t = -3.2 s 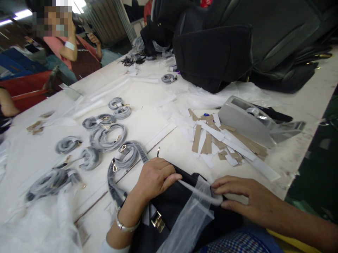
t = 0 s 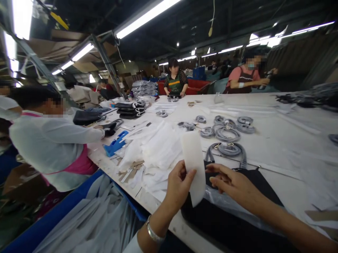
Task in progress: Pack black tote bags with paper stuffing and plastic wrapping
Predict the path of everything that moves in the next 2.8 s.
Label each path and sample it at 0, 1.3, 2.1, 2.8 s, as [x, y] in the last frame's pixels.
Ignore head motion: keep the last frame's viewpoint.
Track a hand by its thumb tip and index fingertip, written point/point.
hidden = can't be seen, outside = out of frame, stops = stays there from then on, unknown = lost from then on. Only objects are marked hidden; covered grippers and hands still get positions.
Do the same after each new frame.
black tote bag with plastic-wrapped straps: [232, 207] [210, 188] stops
white foam padding strip: [194, 167] [181, 145] [197, 156] [197, 158]
left hand: [193, 167]/[192, 161] [183, 147]/[181, 146] [199, 162]/[193, 161] [193, 173]/[191, 171]
right hand: [211, 176]/[207, 167] [204, 166]/[206, 165] stops

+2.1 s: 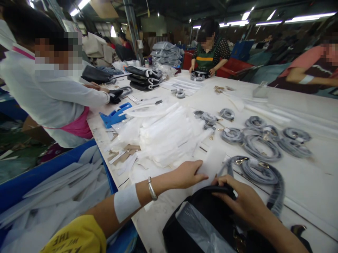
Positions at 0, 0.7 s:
left hand: [210, 179]/[202, 173] [197, 191]/[195, 188]
right hand: [215, 190]/[219, 189] [217, 188]/[218, 181]

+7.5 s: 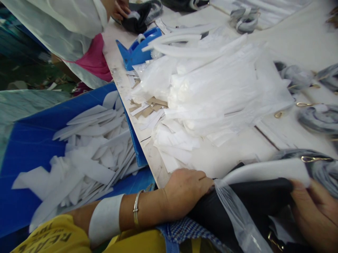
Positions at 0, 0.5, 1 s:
left hand: [209, 190]/[209, 188] [209, 196]/[219, 189] [209, 197]/[220, 194]

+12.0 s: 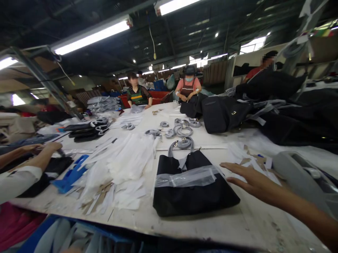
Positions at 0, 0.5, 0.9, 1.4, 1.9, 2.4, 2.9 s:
black tote bag with plastic-wrapped straps: [191, 183] [192, 185] [192, 185] [189, 180] [170, 133] [148, 100] [151, 113]
right hand: [226, 177]/[219, 165] [208, 173]/[204, 166] [213, 170]/[214, 163] [215, 169]/[214, 174] [192, 121]/[190, 126] [157, 88]/[159, 90] [175, 118]/[173, 118]

